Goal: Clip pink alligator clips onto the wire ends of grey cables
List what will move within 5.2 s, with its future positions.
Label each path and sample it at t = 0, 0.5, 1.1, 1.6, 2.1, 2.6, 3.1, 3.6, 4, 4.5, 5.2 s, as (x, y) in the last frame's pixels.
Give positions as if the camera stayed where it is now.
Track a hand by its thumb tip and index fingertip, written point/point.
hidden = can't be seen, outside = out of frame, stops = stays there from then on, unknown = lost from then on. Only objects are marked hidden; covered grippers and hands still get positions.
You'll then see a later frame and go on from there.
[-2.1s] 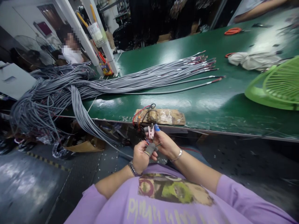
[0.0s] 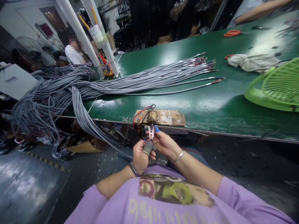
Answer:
left hand: (151, 141)/(151, 147) (152, 142)/(152, 150) (162, 153)/(156, 157) (155, 147)/(152, 151) (151, 149)/(150, 154) (149, 147)/(149, 152) (149, 147)/(147, 151) (151, 147)/(148, 151) (149, 145)/(147, 150) (149, 142)/(148, 147) (152, 143)/(151, 149)
right hand: (150, 126)/(148, 130) (154, 125)/(148, 131) (151, 147)/(153, 148) (158, 143)/(156, 146) (145, 147)/(150, 148) (146, 144)/(150, 146) (146, 143)/(149, 146) (146, 144)/(151, 146) (145, 144)/(149, 145) (153, 127)/(150, 136) (154, 123)/(148, 133)

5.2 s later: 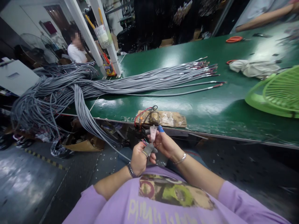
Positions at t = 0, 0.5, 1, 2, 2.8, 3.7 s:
single grey cable: (121, 154) (121, 152) (121, 153) (120, 151) (117, 154) (112, 142)
left hand: (154, 144)/(152, 149) (155, 148)/(153, 151) (151, 147)/(152, 152) (149, 142)/(149, 150) (143, 141)/(141, 147) (137, 129)/(137, 124)
right hand: (156, 124)/(149, 134) (154, 126)/(150, 132) (151, 126)/(149, 131) (151, 125)/(149, 130) (157, 128)/(153, 134) (180, 131)/(178, 131)

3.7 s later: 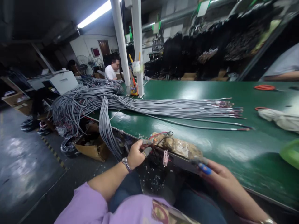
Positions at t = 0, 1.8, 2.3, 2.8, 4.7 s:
bundle of grey cables: hidden (153, 130) (153, 130) (142, 130) (135, 142)
left hand: (150, 148)/(151, 143) (133, 116)/(132, 110) (135, 118)/(134, 116) (132, 139)/(136, 130) (126, 142)/(128, 139)

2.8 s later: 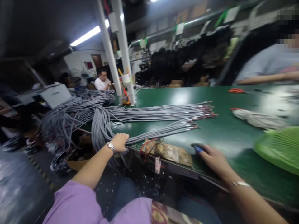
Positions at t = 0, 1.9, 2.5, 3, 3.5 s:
bundle of grey cables: (135, 139) (130, 152) (125, 183) (116, 172) (121, 174)
left hand: (126, 149)/(129, 139) (120, 153)/(122, 150) (120, 187)/(127, 168) (163, 221)/(173, 201) (164, 205)/(161, 206)
right hand: (191, 146)/(187, 145) (171, 148)/(167, 144) (141, 197)/(141, 195) (135, 198)/(134, 193) unknown

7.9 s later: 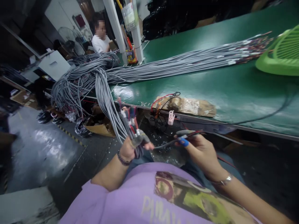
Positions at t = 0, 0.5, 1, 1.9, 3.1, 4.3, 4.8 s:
bundle of grey cables: (123, 138) (127, 138) (127, 140) (123, 140) (132, 142) (134, 137) (134, 138)
left hand: (141, 137)/(146, 140) (148, 123)/(150, 130) (152, 130)/(150, 130) (149, 132)/(144, 136) (166, 138)/(161, 146) (167, 132)/(161, 140) (168, 132)/(162, 140)
right hand: (177, 137)/(174, 135) (159, 129)/(160, 124) (150, 147)/(150, 144) (164, 149)/(161, 150) (167, 135)/(167, 137) (163, 131)/(165, 133) (162, 129)/(165, 133)

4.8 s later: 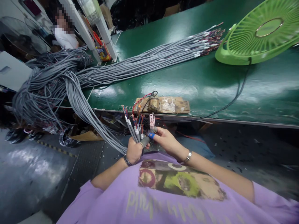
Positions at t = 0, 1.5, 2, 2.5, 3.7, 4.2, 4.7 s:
bundle of grey cables: (121, 149) (118, 145) (117, 141) (118, 141) (121, 143) (121, 146) (121, 146)
left hand: (152, 136)/(148, 143) (146, 136)/(141, 140) (147, 136)/(145, 135) (150, 134)/(149, 134) (153, 133)/(151, 141) (153, 136)/(149, 143) (151, 132)/(149, 139)
right hand: (145, 134)/(150, 135) (156, 124)/(155, 130) (154, 117)/(151, 127) (152, 115)/(147, 121) (152, 115)/(148, 120) (156, 113)/(148, 123) (155, 115)/(148, 123)

